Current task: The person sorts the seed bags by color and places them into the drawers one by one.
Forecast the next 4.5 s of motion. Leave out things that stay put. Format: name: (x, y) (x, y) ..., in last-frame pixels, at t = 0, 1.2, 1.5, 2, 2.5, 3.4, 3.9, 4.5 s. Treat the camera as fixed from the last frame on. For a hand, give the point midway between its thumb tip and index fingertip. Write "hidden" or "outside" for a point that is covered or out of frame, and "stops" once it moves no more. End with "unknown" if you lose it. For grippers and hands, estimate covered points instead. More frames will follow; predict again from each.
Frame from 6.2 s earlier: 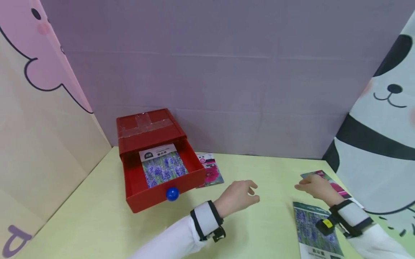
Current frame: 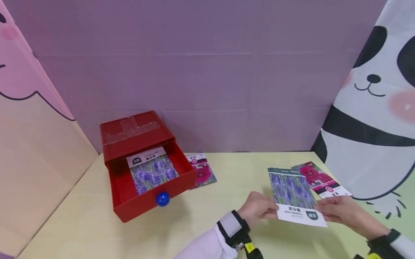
lavender seed packet: (294, 196) (283, 166) (274, 159) (259, 153) (245, 155) (214, 159) (196, 162) (179, 166)
left hand: (278, 206) (266, 178) (259, 172) (244, 165) (226, 162) (194, 167) (175, 169) (155, 175)

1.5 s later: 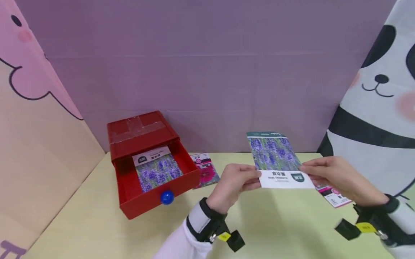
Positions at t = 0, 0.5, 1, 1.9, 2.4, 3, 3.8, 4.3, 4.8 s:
lavender seed packet: (278, 160) (262, 153) (249, 155) (217, 158) (199, 161) (183, 165) (169, 169) (165, 170) (162, 169)
left hand: (262, 172) (248, 165) (229, 162) (198, 166) (179, 168) (160, 174) (149, 178) (146, 177) (140, 171)
right hand: (302, 168) (289, 158) (274, 159) (242, 158) (223, 160) (205, 162) (193, 163) (190, 162) (190, 161)

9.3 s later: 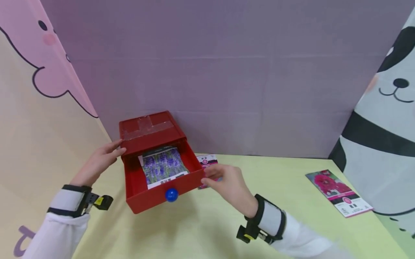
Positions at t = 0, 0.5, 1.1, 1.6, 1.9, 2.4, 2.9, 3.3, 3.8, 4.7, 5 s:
red drawer with blue knob: (165, 184) (165, 184) (165, 184) (164, 184) (164, 182) (163, 176) (160, 171) (160, 168) (158, 163) (156, 158) (156, 158)
right hand: (203, 176) (185, 193) (169, 199) (167, 198) (167, 194) (165, 187) (162, 181) (162, 176) (160, 169) (157, 159) (157, 157)

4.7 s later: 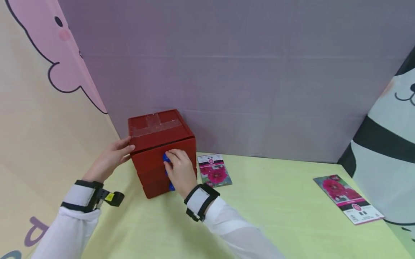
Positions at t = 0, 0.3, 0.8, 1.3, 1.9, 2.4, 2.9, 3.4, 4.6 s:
red drawer with blue knob: (158, 175) (158, 175) (158, 175) (158, 175) (158, 175) (158, 175) (158, 175) (168, 170) (168, 175)
right hand: (165, 157) (165, 155) (164, 155) (165, 155) (183, 151) (183, 164) (177, 169) (172, 170) (172, 174)

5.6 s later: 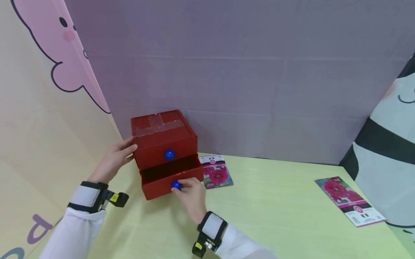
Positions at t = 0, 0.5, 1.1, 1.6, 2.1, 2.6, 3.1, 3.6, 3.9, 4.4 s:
red drawer with blue knob: (172, 181) (172, 184) (174, 190) (175, 194) (175, 195) (179, 197) stops
right hand: (176, 184) (177, 190) (178, 199) (180, 207) (180, 209) (182, 209) (200, 180) (222, 161) (233, 157) (245, 159)

